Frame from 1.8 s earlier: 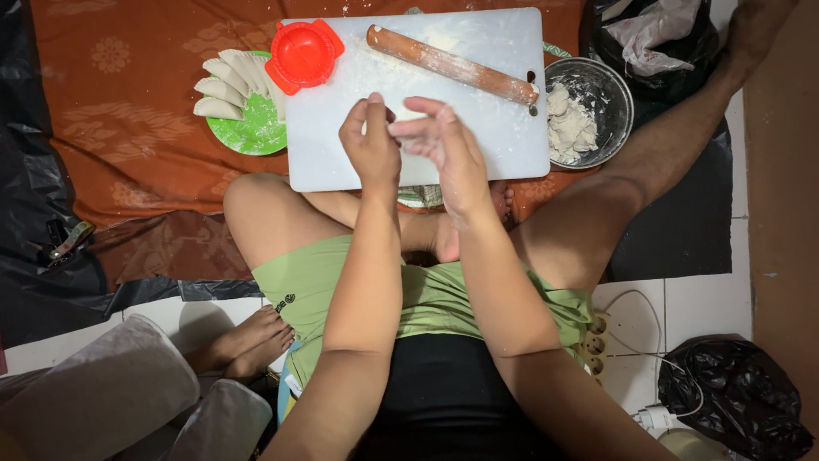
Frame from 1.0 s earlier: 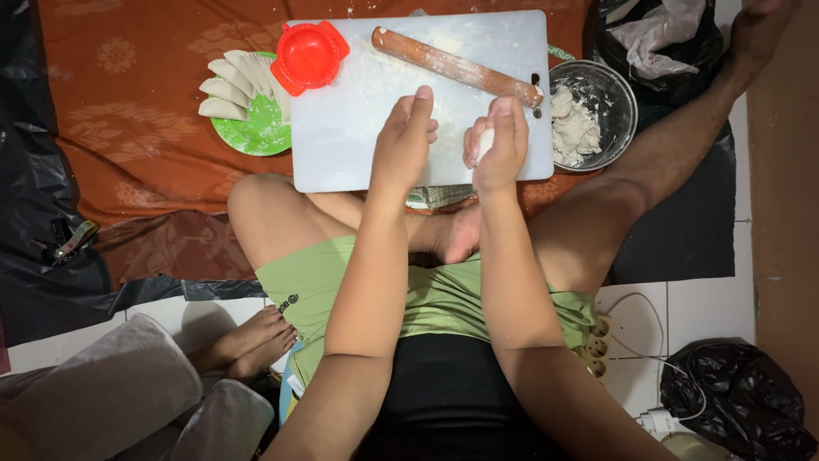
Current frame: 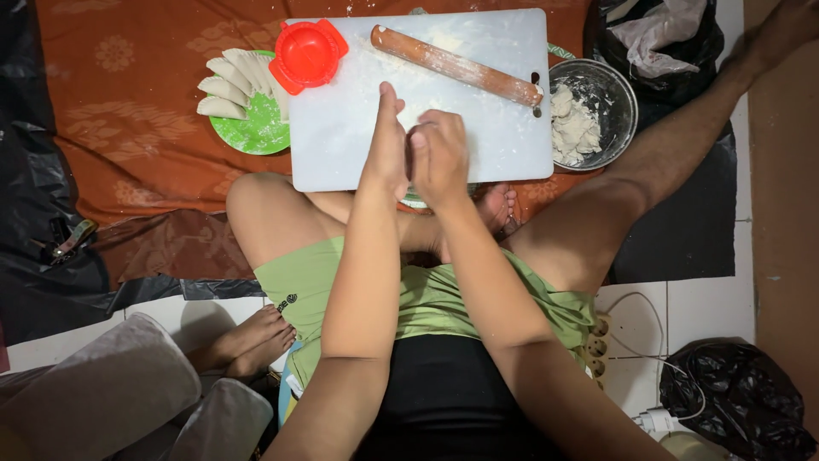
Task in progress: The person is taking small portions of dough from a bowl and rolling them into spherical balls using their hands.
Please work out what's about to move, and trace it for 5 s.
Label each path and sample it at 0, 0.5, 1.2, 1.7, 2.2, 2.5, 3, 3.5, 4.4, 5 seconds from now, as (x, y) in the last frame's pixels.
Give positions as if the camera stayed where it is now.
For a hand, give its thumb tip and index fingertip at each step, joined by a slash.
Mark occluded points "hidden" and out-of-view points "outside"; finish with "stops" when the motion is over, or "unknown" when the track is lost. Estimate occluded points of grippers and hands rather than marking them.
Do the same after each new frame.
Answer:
small white dough ball: (423, 137) (457, 139) (417, 134) (442, 136) (463, 138) (442, 140) (404, 143) (477, 153) (473, 156) (471, 158)
left hand: (380, 92)/(406, 101) (433, 109)/(439, 99) (402, 83)/(414, 124) (457, 109)/(436, 106) (453, 108)/(438, 96) (395, 107)/(402, 102) (376, 99)/(398, 102) (445, 115)/(427, 111) (411, 105)/(418, 145) (435, 104)/(433, 104)
right hand: (417, 134)/(412, 137) (480, 106)/(471, 106) (465, 124)/(435, 114) (464, 123)/(456, 142) (487, 102)/(480, 98) (456, 105)/(427, 89) (450, 115)/(435, 109) (501, 109)/(477, 146) (499, 141)/(439, 109) (508, 119)/(473, 145)

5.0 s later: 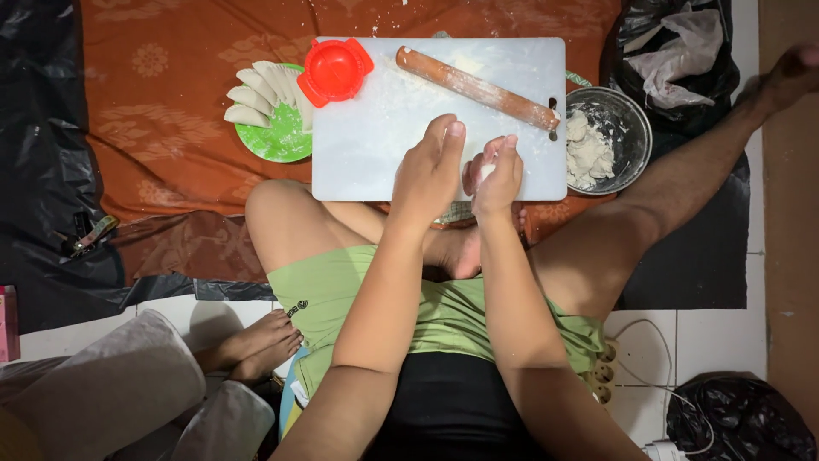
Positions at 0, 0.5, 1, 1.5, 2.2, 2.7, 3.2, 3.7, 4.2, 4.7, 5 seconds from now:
small white dough ball: (485, 174) (467, 173) (449, 172) (461, 159) (472, 161) (480, 163) (422, 153) (426, 152) (431, 152) (436, 152) (448, 161)
left hand: (455, 121)/(451, 121) (396, 119)/(423, 149) (417, 114)/(435, 127) (437, 130)/(455, 117) (415, 116)/(418, 120) (469, 133)/(452, 113) (413, 118)/(422, 128) (452, 112)/(454, 120) (472, 135)/(463, 125) (416, 111)/(443, 131) (426, 118)/(442, 113)
right hand: (524, 139)/(488, 161) (472, 138)/(454, 118) (469, 156)/(439, 160) (514, 128)/(488, 111) (453, 155)/(421, 133) (511, 129)/(482, 137) (522, 141)/(472, 120) (478, 147)/(455, 151) (519, 121)/(491, 110) (490, 139)/(473, 129) (469, 147)/(443, 139)

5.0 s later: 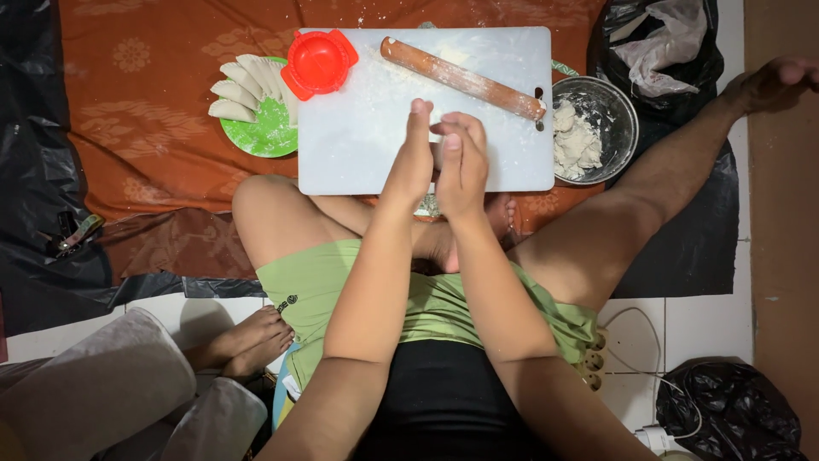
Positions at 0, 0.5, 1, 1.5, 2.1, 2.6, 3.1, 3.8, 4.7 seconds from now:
small white dough ball: (436, 152) (477, 150) (419, 139) (472, 161) hidden hidden (494, 163) (418, 142) hidden
left hand: (412, 109)/(430, 106) (455, 114)/(459, 106) (403, 100)/(418, 124) (443, 103)/(462, 113) (444, 117)/(437, 104) (415, 104)/(415, 116) (458, 116)/(455, 113) (387, 102)/(415, 99) (422, 112)/(420, 100)
right hand: (456, 137)/(430, 130) (498, 115)/(485, 110) (475, 128)/(453, 110) (487, 140)/(465, 144) (500, 119)/(466, 116) (480, 146)/(445, 111) (544, 126)/(502, 140) (489, 128)/(464, 114) (459, 132)/(458, 97)

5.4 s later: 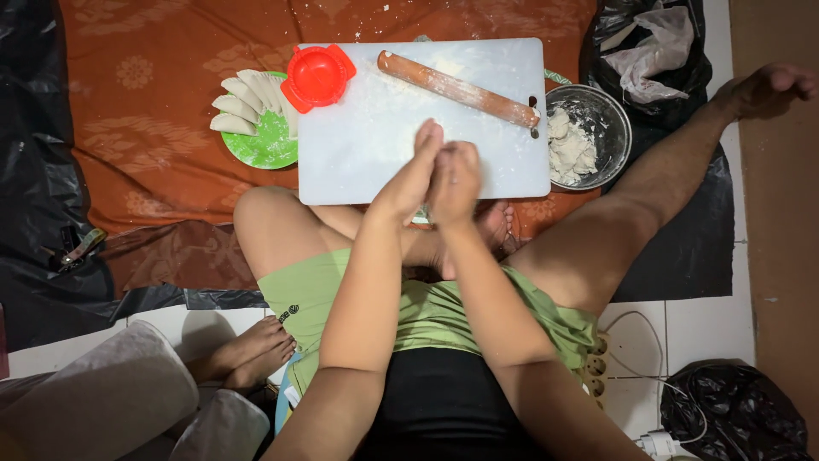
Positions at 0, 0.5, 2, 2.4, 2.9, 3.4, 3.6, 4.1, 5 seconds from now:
small white dough ball: hidden (453, 160) (411, 152) (423, 161) (491, 168) (435, 157) (412, 152) (411, 156) (410, 165)
left hand: (434, 123)/(427, 120) (448, 141)/(443, 123) (398, 129)/(410, 139) (404, 111)/(429, 155) (452, 134)/(459, 128) (390, 115)/(402, 128) (395, 118)/(419, 142) (428, 124)/(430, 129) (380, 118)/(418, 139)
right hand: (442, 152)/(431, 156) (483, 132)/(458, 128) (426, 160)/(428, 131) (432, 163)/(426, 138) (488, 141)/(475, 185) (455, 163)/(430, 134) (440, 196)/(420, 149) (475, 134)/(476, 143) (418, 171)/(395, 144)

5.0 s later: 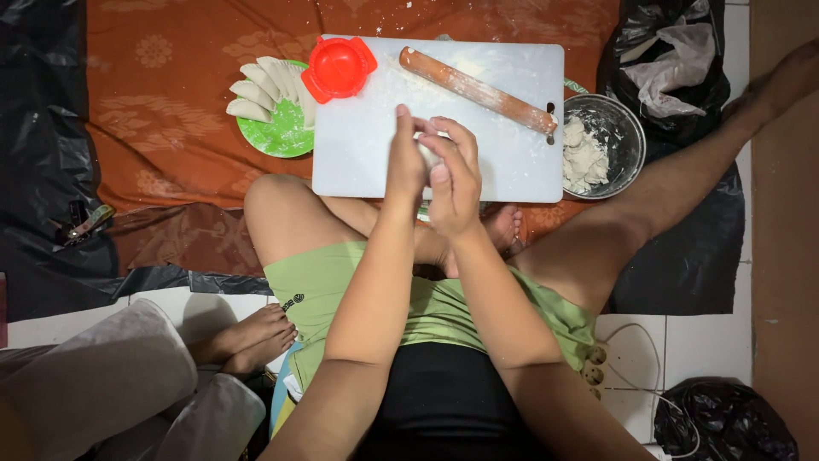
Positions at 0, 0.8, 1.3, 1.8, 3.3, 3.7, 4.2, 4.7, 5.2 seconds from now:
small white dough ball: (429, 159) (432, 155) (434, 152) (502, 163) (496, 168) (497, 169) (498, 169) (499, 169) (488, 168)
left hand: (400, 110)/(437, 134) (430, 123)/(432, 115) (410, 113)/(444, 133) (456, 123)/(458, 123) (464, 132)/(456, 139) (468, 129)/(457, 118) (430, 124)/(434, 129) (460, 122)/(459, 127) (437, 126)/(442, 123)
right hand: (439, 165)/(416, 137) (451, 139)/(454, 108) (444, 161)/(420, 130) (498, 139)/(488, 149) (489, 142)/(477, 177) (511, 130)/(481, 131) (462, 156)/(447, 132) (492, 138)/(476, 181) (486, 138)/(454, 117)

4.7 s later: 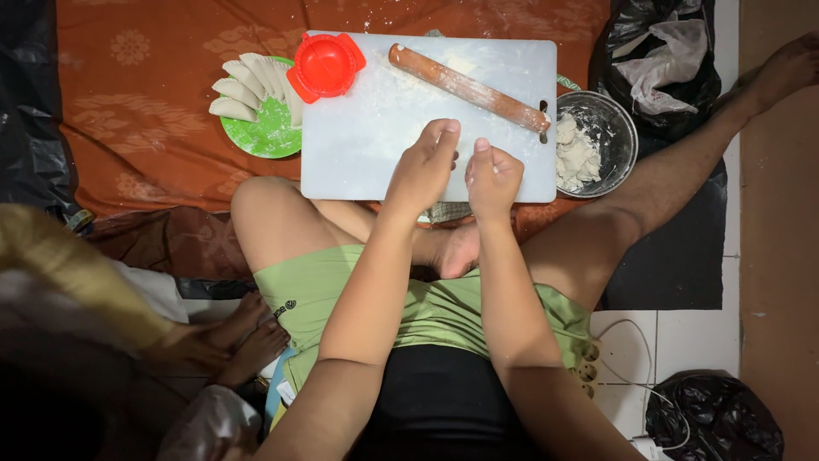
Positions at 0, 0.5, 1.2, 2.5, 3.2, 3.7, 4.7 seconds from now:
small white dough ball: (494, 168) (482, 167) (465, 166) hidden (485, 169) stops
left hand: (454, 122)/(453, 126) (431, 125)/(436, 122) (445, 119)/(460, 129) (433, 120)/(441, 134) (477, 139)/(469, 135) (416, 121)/(429, 136) (478, 142)/(472, 149)
right hand: (486, 137)/(471, 181) (481, 138)/(448, 116) (479, 143)/(453, 162) (491, 144)/(469, 124) (518, 137)/(500, 135) (492, 147)/(468, 116) (509, 140)/(484, 168)

